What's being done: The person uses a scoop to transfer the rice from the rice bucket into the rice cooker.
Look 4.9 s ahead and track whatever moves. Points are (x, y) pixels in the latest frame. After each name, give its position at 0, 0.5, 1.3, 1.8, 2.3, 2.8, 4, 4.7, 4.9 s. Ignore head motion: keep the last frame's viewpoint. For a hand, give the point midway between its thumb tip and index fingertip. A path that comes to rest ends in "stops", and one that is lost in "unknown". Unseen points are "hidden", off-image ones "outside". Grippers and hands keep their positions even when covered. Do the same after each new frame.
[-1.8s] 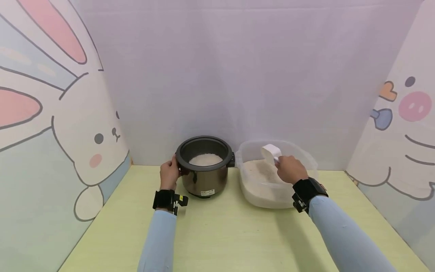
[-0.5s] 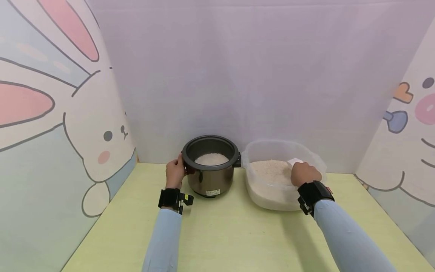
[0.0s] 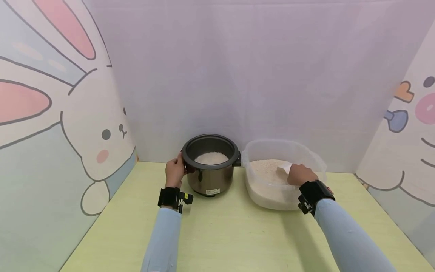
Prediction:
white plastic rice scoop: (285, 172) (281, 172) (276, 174) (273, 174) (271, 174) (269, 173) (271, 156) (250, 134) (243, 130)
right hand: (295, 179) (290, 179) (286, 179) (283, 181) (279, 179) (278, 176) (281, 162) (261, 142) (254, 141)

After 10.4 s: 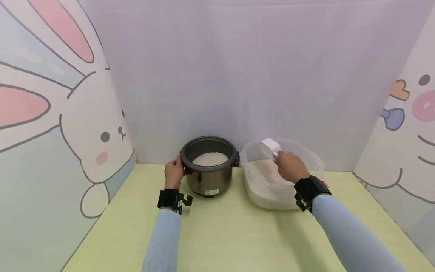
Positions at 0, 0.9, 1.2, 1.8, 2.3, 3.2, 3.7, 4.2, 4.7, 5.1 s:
white plastic rice scoop: (271, 149) (290, 163) (289, 165) (287, 173) (283, 174) (275, 175) (275, 174) (273, 174) (270, 171) (269, 167)
right hand: (279, 161) (300, 172) (300, 173) (300, 176) (293, 177) (284, 178) (284, 177) (281, 177) (280, 172) (281, 170)

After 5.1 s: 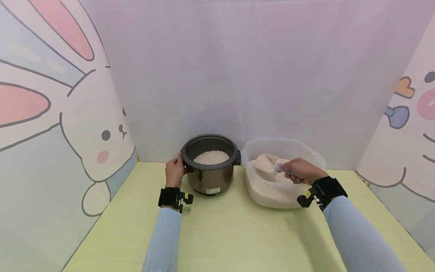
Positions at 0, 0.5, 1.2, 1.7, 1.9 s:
white plastic rice scoop: (271, 165) (272, 162) (270, 142) (248, 125) (238, 123)
right hand: (282, 169) (283, 166) (279, 147) (255, 135) (248, 133)

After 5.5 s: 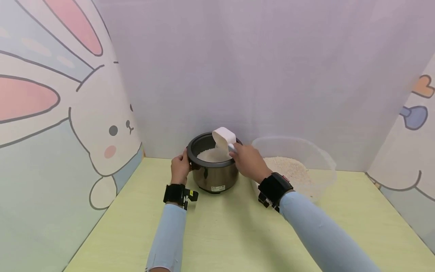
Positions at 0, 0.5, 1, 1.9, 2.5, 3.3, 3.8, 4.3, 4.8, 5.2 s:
white plastic rice scoop: (225, 140) (224, 141) (223, 142) (271, 141) (283, 158) (279, 168) (277, 171) (274, 172) (271, 172) (270, 169)
right hand: (234, 153) (234, 154) (234, 155) (279, 155) (289, 169) (289, 177) (288, 176) (285, 178) (280, 178) (280, 173)

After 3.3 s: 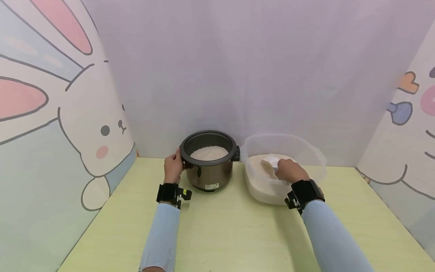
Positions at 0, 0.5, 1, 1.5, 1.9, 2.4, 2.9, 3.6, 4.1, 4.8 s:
white plastic rice scoop: (271, 165) (269, 168) (267, 169) (264, 169) (263, 166) (264, 162) (270, 152) (277, 144) (263, 123) (240, 113)
right hand: (282, 174) (280, 173) (277, 175) (273, 175) (273, 170) (274, 165) (280, 158) (285, 149) (269, 132) (245, 125)

